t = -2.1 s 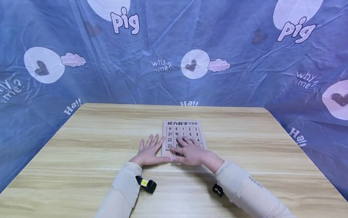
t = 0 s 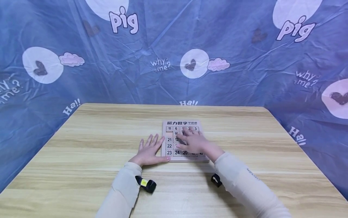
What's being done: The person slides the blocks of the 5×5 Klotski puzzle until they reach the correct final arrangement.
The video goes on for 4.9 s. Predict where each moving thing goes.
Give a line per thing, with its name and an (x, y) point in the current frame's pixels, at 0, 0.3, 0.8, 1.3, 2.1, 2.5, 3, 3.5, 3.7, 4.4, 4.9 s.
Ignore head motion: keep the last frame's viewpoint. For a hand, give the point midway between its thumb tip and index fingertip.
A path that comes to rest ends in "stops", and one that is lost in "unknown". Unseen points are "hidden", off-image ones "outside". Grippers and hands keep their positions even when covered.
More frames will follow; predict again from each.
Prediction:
number tile 7: (183, 134) (183, 134) (182, 134) (176, 134) stops
number tile 10: (201, 153) (201, 153) (201, 153) (201, 153) (201, 153) (201, 153) (200, 148) stops
number tile 16: (176, 134) (176, 134) (175, 134) (170, 134) stops
right hand: (179, 141) (193, 139) (197, 139) (193, 139) (200, 151) (204, 160) (203, 155) (202, 153) (193, 153) (170, 161) (176, 162)

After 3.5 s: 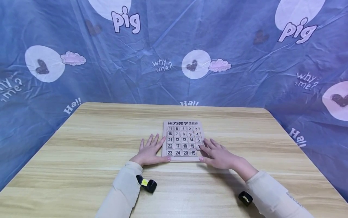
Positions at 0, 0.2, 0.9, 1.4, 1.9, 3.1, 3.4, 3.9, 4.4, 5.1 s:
number tile 23: (170, 153) (170, 153) (170, 152) (174, 153) (178, 153) stops
number tile 24: (178, 153) (178, 153) (178, 153) (182, 153) (186, 153) stops
right hand: (202, 153) (194, 154) (171, 161) (177, 162) (181, 162) unknown

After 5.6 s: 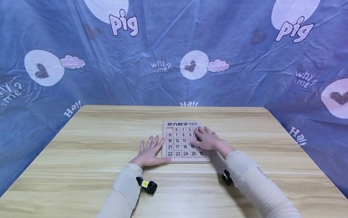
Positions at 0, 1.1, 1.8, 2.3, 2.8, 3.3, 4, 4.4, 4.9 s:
number tile 6: (177, 130) (170, 129) stops
number tile 10: hidden hidden hidden (199, 147) (199, 143) stops
number tile 15: (201, 154) (201, 154) (201, 154) (201, 151) (200, 149) stops
number tile 22: (170, 154) (170, 154) (170, 154) (170, 154) (170, 154) (170, 154) (170, 153) (174, 153) (178, 153)
right hand: (195, 136) (189, 135) (198, 150) unknown

